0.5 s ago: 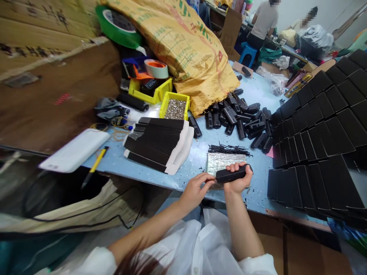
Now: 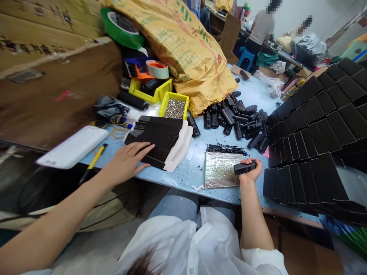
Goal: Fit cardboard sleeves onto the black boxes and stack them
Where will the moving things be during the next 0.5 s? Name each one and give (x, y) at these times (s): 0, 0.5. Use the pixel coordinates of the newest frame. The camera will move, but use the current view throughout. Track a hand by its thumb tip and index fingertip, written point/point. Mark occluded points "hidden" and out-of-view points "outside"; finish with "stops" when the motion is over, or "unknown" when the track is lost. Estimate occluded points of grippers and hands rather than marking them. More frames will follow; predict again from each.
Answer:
black plastic box: (245, 167) (232, 165)
right hand: (256, 157)/(252, 160) (223, 163)/(224, 155)

